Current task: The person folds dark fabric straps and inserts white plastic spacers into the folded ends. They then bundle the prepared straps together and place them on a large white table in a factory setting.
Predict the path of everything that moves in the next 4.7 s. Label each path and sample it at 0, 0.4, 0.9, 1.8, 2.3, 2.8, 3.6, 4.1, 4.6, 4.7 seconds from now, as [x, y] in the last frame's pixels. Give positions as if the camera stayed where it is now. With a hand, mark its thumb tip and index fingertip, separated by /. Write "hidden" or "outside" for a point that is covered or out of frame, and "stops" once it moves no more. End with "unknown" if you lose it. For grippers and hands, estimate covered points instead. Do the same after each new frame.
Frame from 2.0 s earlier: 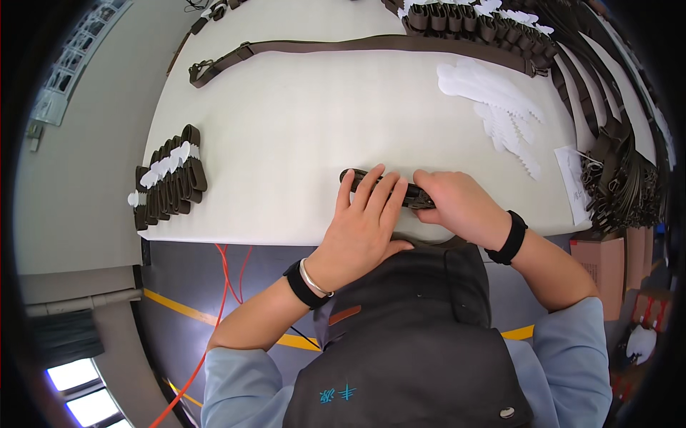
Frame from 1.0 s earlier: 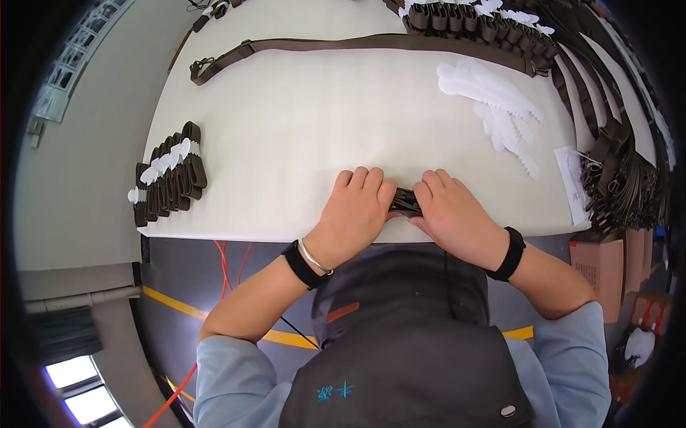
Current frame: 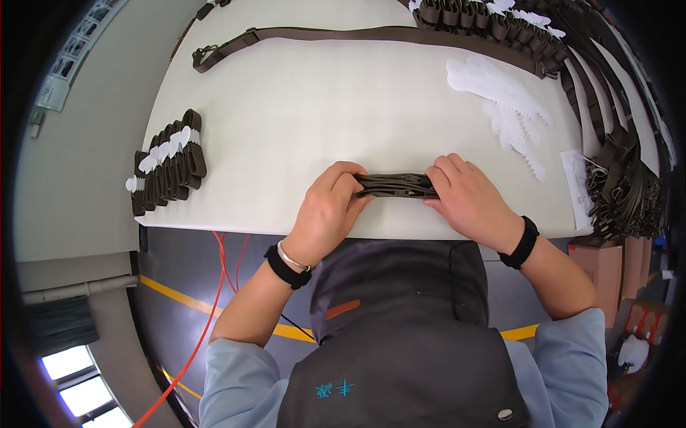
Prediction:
dark brown fabric strap with metal hooks: [397, 185] [395, 188] [419, 204] [432, 212] [416, 192] [420, 192] [394, 186] [400, 187] [411, 227] [417, 221]
left hand: [366, 198]/[355, 190] [369, 198]/[371, 178] [407, 217]/[412, 195] [407, 226]/[418, 199] [400, 206]/[400, 192] [407, 206]/[409, 192] [370, 196]/[369, 156] [378, 199]/[386, 171] [393, 242]/[396, 216] [387, 236]/[387, 212]
right hand: [431, 204]/[436, 183] [432, 205]/[435, 183] [434, 221]/[435, 197] [447, 229]/[451, 202] [436, 208]/[439, 186] [432, 210]/[437, 188] [435, 204]/[440, 185] [434, 205]/[436, 187] [430, 240]/[432, 214] [450, 204]/[451, 173]

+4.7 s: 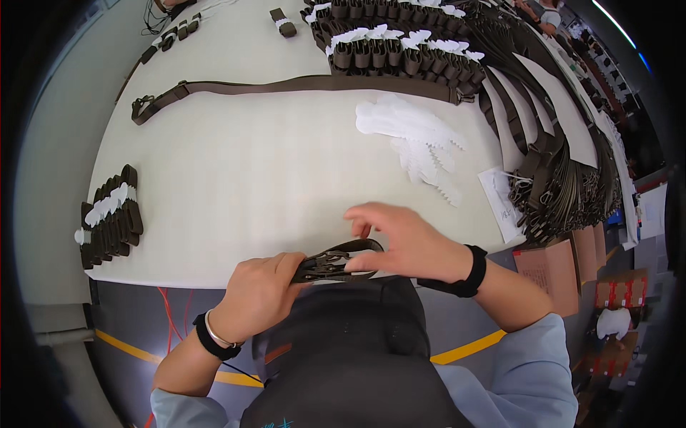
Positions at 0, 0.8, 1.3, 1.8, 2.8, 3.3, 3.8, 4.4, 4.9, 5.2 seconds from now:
dark brown fabric strap with metal hooks: [328, 264] [305, 213] [365, 215] [338, 221] [329, 287] [328, 286] [326, 288] [326, 289] [318, 289] [354, 277]
white serrated plastic spacer: hidden [434, 100] [328, 194] [354, 273] [347, 279] [347, 281] [345, 281] [345, 287] [338, 280] [334, 272]
left hand: [304, 281]/[299, 259] [287, 247]/[285, 240] [334, 257]/[330, 234] [316, 260]/[309, 228] [332, 300]/[333, 258] [326, 304]/[332, 261] [330, 306]/[332, 259] [335, 301]/[331, 270] [328, 303]/[328, 279] [324, 292]/[324, 269]
right hand: [358, 245]/[356, 215] [437, 115]/[445, 104] [360, 265]/[347, 237] [380, 274]/[365, 262] [351, 271]/[367, 273] [352, 272]/[368, 272] [350, 268]/[366, 267] [345, 275]/[349, 272] [336, 275]/[333, 269] [349, 287]/[342, 264]

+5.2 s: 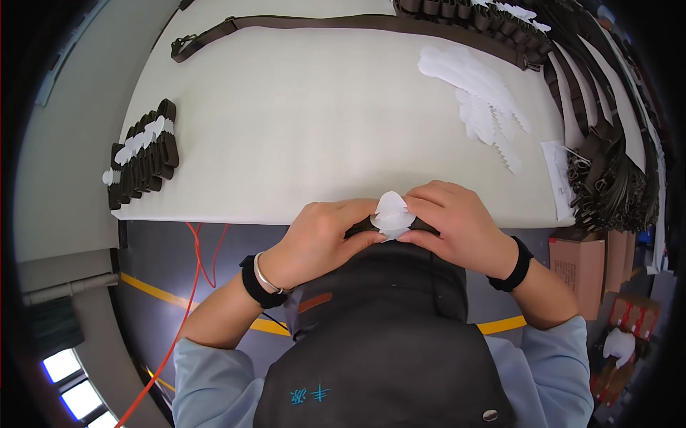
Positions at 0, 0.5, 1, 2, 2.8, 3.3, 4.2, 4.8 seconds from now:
dark brown fabric strap with metal hooks: [413, 225] [413, 234] [409, 230] [180, 138] stops
white serrated plastic spacer: [392, 216] [393, 220] [386, 218] [175, 123] stops
dark brown fabric strap with metal hooks: [352, 21] [352, 21] [352, 21] [352, 21] [352, 21] [307, 23] hidden hidden
left hand: [379, 237]/[383, 211] [391, 197]/[393, 195] [379, 203]/[380, 195] [222, 142]/[206, 121] unknown
right hand: [408, 235]/[405, 207] [404, 250]/[417, 223] [404, 245]/[409, 217] [446, 212]/[445, 182] [319, 61]/[320, 50] [275, 26]/[274, 24] unknown

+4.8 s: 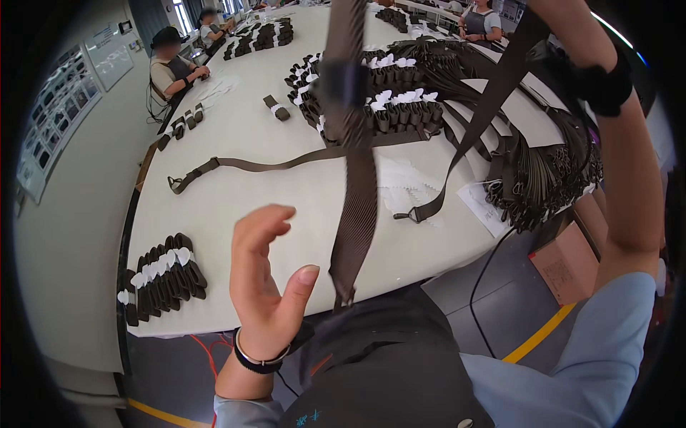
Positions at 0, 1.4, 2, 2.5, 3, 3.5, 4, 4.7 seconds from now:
dark brown fabric strap with metal hooks: [525, 32] [395, 328] [388, 336] [391, 341] [350, 294] [328, 284] [323, 287] [425, 196]
left hand: [327, 273]/[281, 212] [362, 353]/[348, 320] [372, 348]/[359, 343] [367, 347]/[358, 354] [342, 308]/[355, 304] [305, 254]/[322, 239] [304, 272]/[316, 253] [398, 285]/[411, 274]
right hand: outside [428, 311]/[426, 296] [390, 332]/[414, 316] [393, 334]/[373, 313] [371, 282]/[356, 277] [356, 317]/[350, 304] [348, 306]/[349, 305] [383, 233]/[386, 243]

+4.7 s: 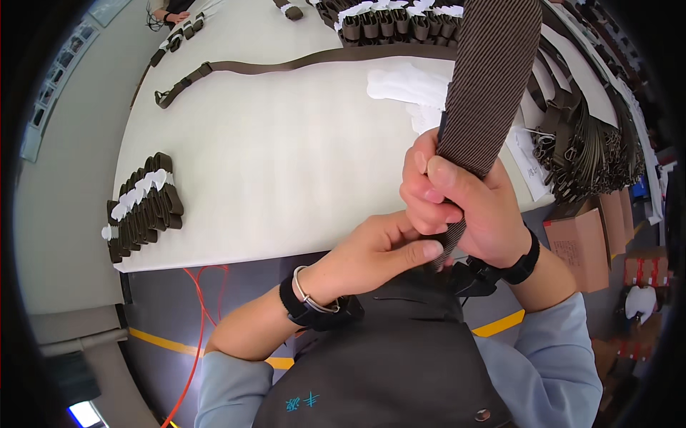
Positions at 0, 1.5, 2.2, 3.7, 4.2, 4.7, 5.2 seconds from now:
dark brown fabric strap with metal hooks: [472, 128] [387, 272] [377, 154] [223, 128] [240, 142] [242, 151] [357, 67]
left hand: [426, 249]/[444, 233] [345, 305]/[345, 311] [287, 181]/[286, 137] [194, 106]/[198, 73] [200, 106]/[193, 43] [171, 74]/[205, 36] [298, 116]/[313, 86]
right hand: [426, 168]/[424, 185] [460, 224]/[446, 204] [484, 190]/[479, 153] [285, 191]/[311, 167] [276, 196]/[290, 155] [281, 240]/[278, 225] [309, 122]/[307, 134]

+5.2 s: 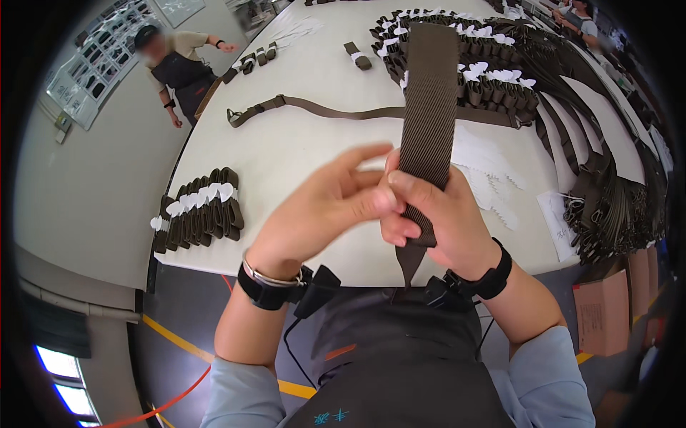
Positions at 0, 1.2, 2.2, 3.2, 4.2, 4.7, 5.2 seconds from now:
dark brown fabric strap with metal hooks: [427, 144] [456, 195] [415, 202] [369, 235] [367, 239] [361, 235] [365, 233]
left hand: [383, 177]/[388, 148] [338, 247]/[348, 228] [371, 263]/[386, 250] [352, 275]/[342, 264] [347, 254]/[336, 250] [343, 245]/[332, 221] [345, 247]/[342, 215]
right hand: [389, 182]/[384, 189] [446, 216]/[465, 223] [409, 238]/[424, 208] [394, 251]/[399, 238] [403, 249]/[398, 226] [402, 241]/[391, 221] [402, 241]/[389, 214]

